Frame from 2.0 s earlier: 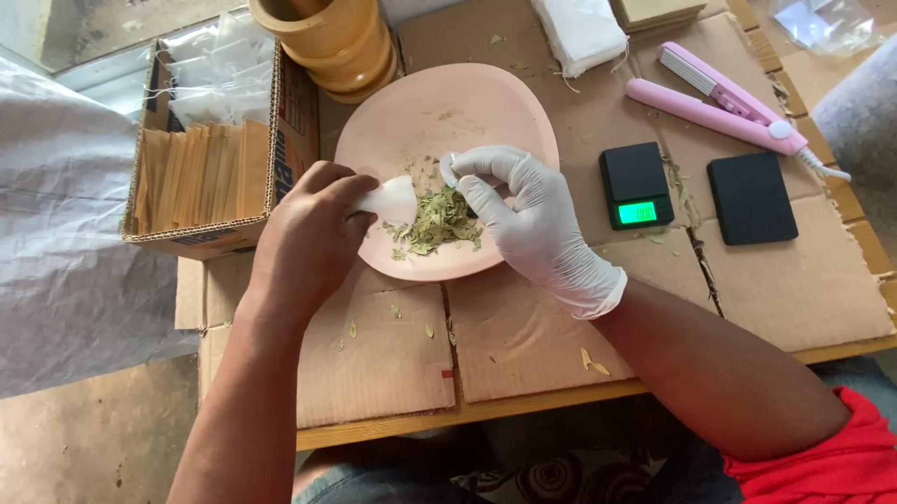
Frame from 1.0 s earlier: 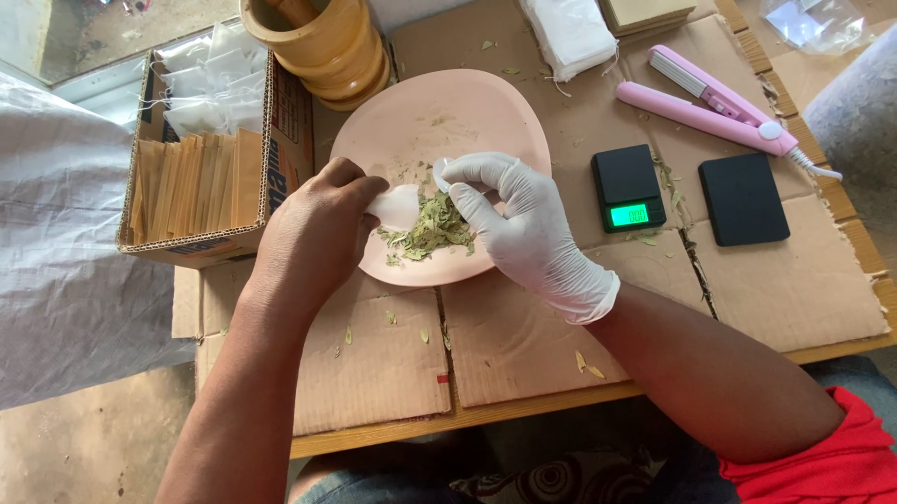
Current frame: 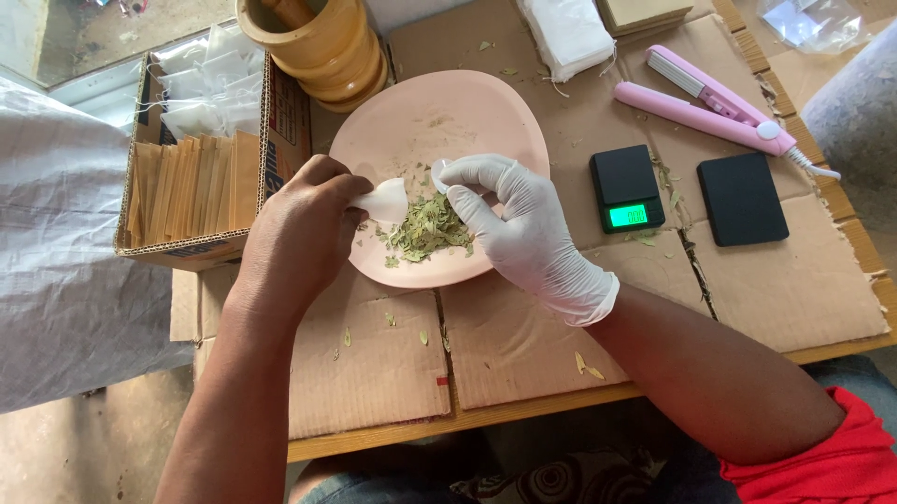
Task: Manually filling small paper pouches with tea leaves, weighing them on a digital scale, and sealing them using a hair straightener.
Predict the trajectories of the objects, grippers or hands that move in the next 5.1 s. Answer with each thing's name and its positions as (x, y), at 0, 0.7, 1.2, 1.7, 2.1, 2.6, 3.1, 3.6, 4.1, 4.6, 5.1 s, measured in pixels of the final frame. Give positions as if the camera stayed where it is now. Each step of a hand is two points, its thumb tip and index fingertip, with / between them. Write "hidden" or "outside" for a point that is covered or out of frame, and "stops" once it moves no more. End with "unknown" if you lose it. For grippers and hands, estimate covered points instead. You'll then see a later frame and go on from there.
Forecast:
small white paper tea pouch: (383, 202) (391, 200) (392, 205) (389, 208) (374, 192) (380, 205) (420, 210) (419, 225) (415, 229) (416, 227) (422, 218)
left hand: (360, 214)/(367, 192) (369, 210)/(380, 183) (368, 211)/(379, 193) (367, 209)/(377, 195) (364, 204)/(360, 166) (384, 230)/(364, 186) (421, 235)/(387, 194) (418, 229)/(418, 218) (420, 230)/(422, 217) (417, 225)/(421, 216) (412, 216)/(422, 213)
right hand: (447, 186)/(436, 180) (449, 188)/(437, 180) (448, 187)/(437, 180) (447, 188)/(436, 181) (447, 188)/(436, 181) (433, 208)/(423, 184) (440, 193)/(433, 192) (420, 202)/(417, 207) (420, 206)/(414, 210) (421, 207)/(416, 213) (428, 200)/(424, 203)

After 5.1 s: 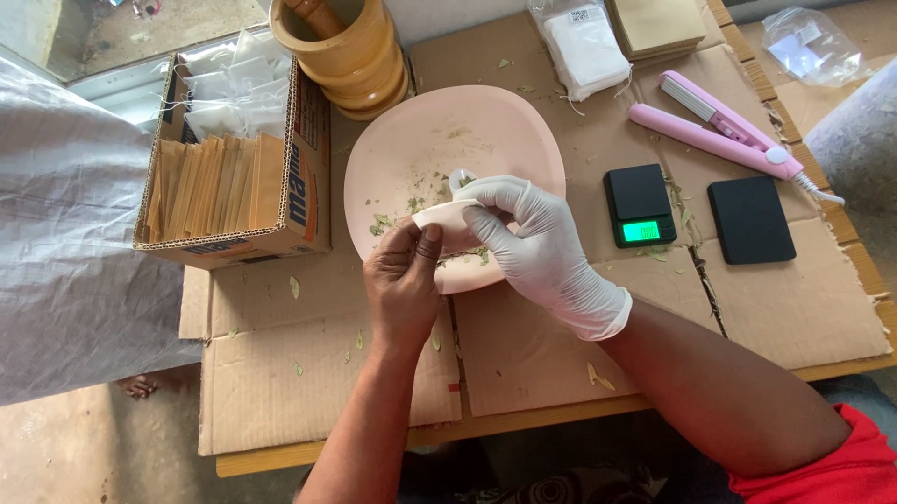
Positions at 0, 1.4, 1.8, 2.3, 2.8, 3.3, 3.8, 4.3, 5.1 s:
left hand: (437, 222)/(447, 219) (436, 231)/(438, 224) (440, 231)/(439, 222) (447, 238)/(444, 228) (442, 235)/(440, 227) (440, 235)/(438, 227) (440, 234)/(436, 226) (438, 236)/(436, 228) (428, 230)/(427, 225)
right hand: (456, 206)/(454, 209) (463, 224)/(451, 225) (461, 228)/(450, 227) (465, 230)/(452, 226) (469, 226)/(454, 227) (465, 224)/(453, 228) (462, 224)/(450, 229) (463, 223)/(451, 228) (456, 213)/(452, 215)

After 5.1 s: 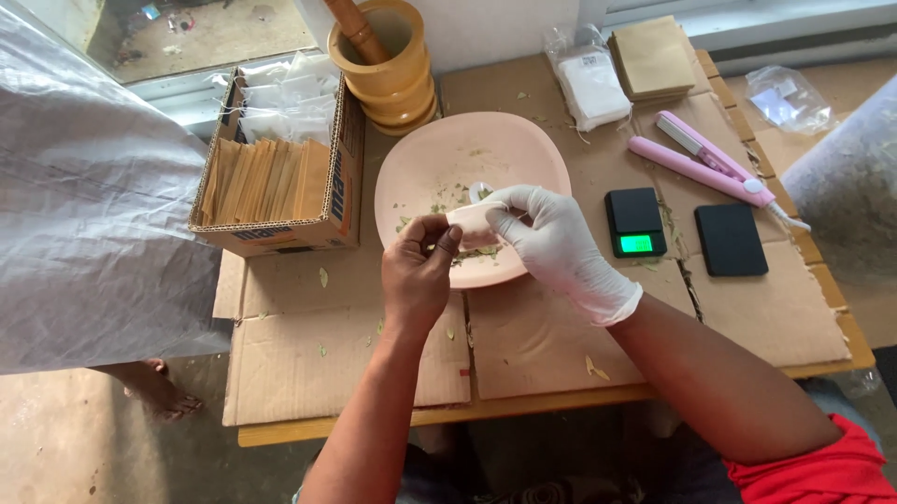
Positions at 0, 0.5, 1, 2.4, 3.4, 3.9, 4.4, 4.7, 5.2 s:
small white paper tea pouch: (474, 224) (476, 218) (483, 220) (638, 190) stops
left hand: (455, 228)/(453, 224) (459, 224)/(456, 225) (469, 226)/(464, 221) (452, 251)/(450, 243) (452, 253)/(450, 245) (443, 247)/(442, 241) stops
right hand: (480, 213)/(477, 215) (491, 208)/(488, 206) (502, 210)/(499, 212) (648, 186)/(653, 179) (659, 183)/(661, 156) (685, 170)/(687, 145) stops

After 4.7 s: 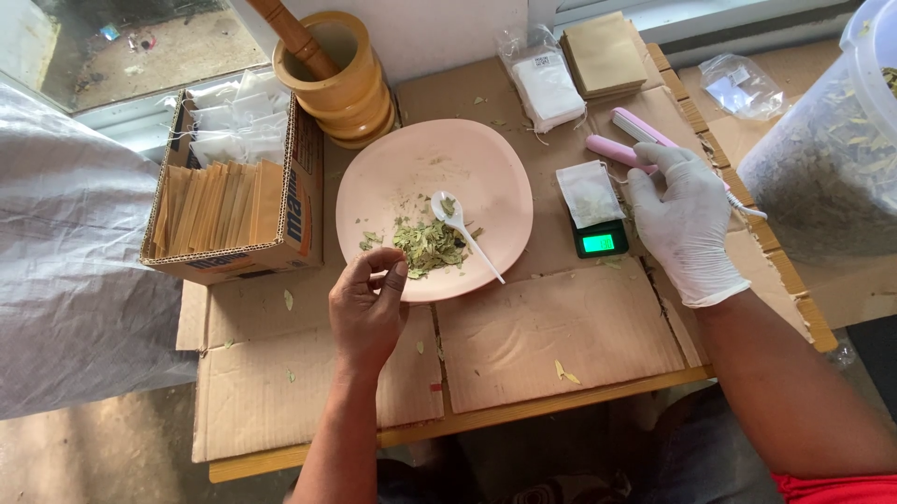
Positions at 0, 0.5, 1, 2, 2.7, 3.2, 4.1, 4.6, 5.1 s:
left hand: (403, 265)/(401, 257) (405, 265)/(403, 258) (407, 267)/(405, 259) (407, 265)/(407, 258) (409, 265)/(407, 259) (405, 262)/(404, 255) (399, 263)/(400, 258) (404, 265)/(402, 257) (479, 236)/(469, 209)
right hand: (635, 169)/(632, 145) (633, 170)/(633, 146) (632, 172)/(634, 148) (631, 174)/(631, 149) (602, 173)/(592, 150) (584, 171)/(573, 156) (587, 164)/(580, 161) (598, 166)/(594, 157) (610, 149)/(598, 163)

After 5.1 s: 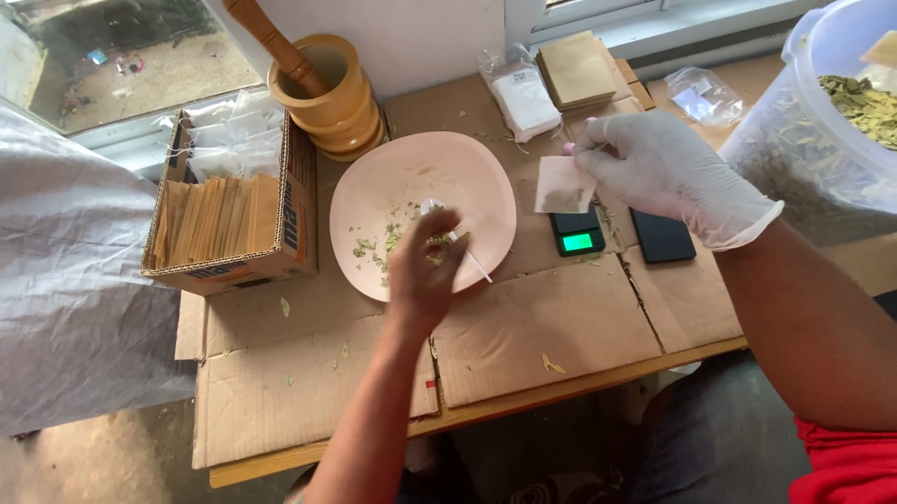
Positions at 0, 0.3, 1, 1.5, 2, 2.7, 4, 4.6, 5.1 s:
small white paper tea pouch: (565, 185) (544, 188) (545, 199) (540, 202) (501, 213) (449, 211) (397, 235) stops
left hand: (467, 237)/(456, 213) (550, 208)/(514, 162) (536, 194)/(533, 194) (527, 196)/(530, 197) (481, 204)/(491, 192) (455, 235)/(438, 216) (380, 250)/(386, 231) stops
right hand: (581, 153)/(572, 166) (561, 162)/(554, 158) (556, 173)/(547, 166) (556, 188)/(549, 180) (507, 194)/(502, 190) (466, 202)/(464, 208) (483, 226)/(474, 221) (487, 230)/(476, 224) (488, 231)/(476, 226)

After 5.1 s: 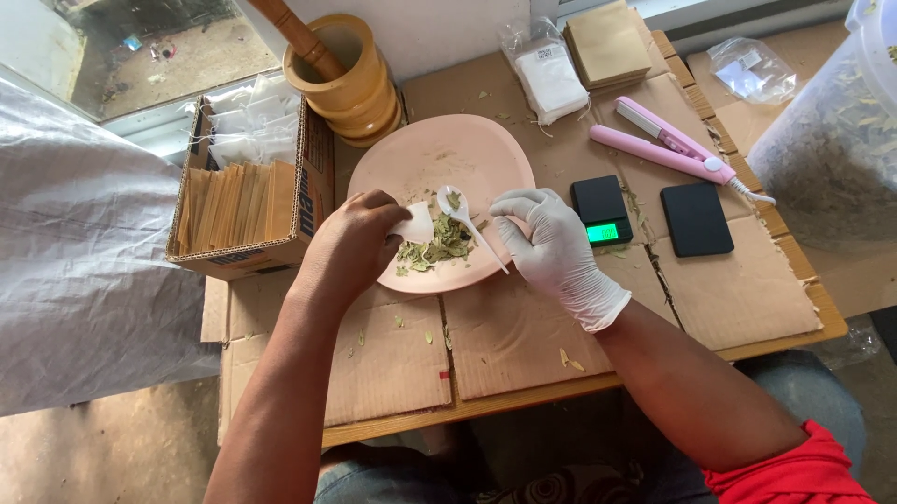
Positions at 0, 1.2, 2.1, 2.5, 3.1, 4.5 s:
small white paper tea pouch: (412, 224) (411, 222) (413, 225) (401, 200) (444, 195) (540, 193)
left hand: (396, 240)/(404, 223) (395, 245)/(406, 199) (394, 241)/(406, 209) (407, 227)/(381, 180) (451, 218)/(428, 183) (515, 195)/(518, 187)
right hand: (504, 221)/(491, 215) (500, 220)/(488, 217) (500, 218)/(490, 215) (498, 218)/(485, 208) (450, 186)/(445, 178) (561, 170)/(553, 166)

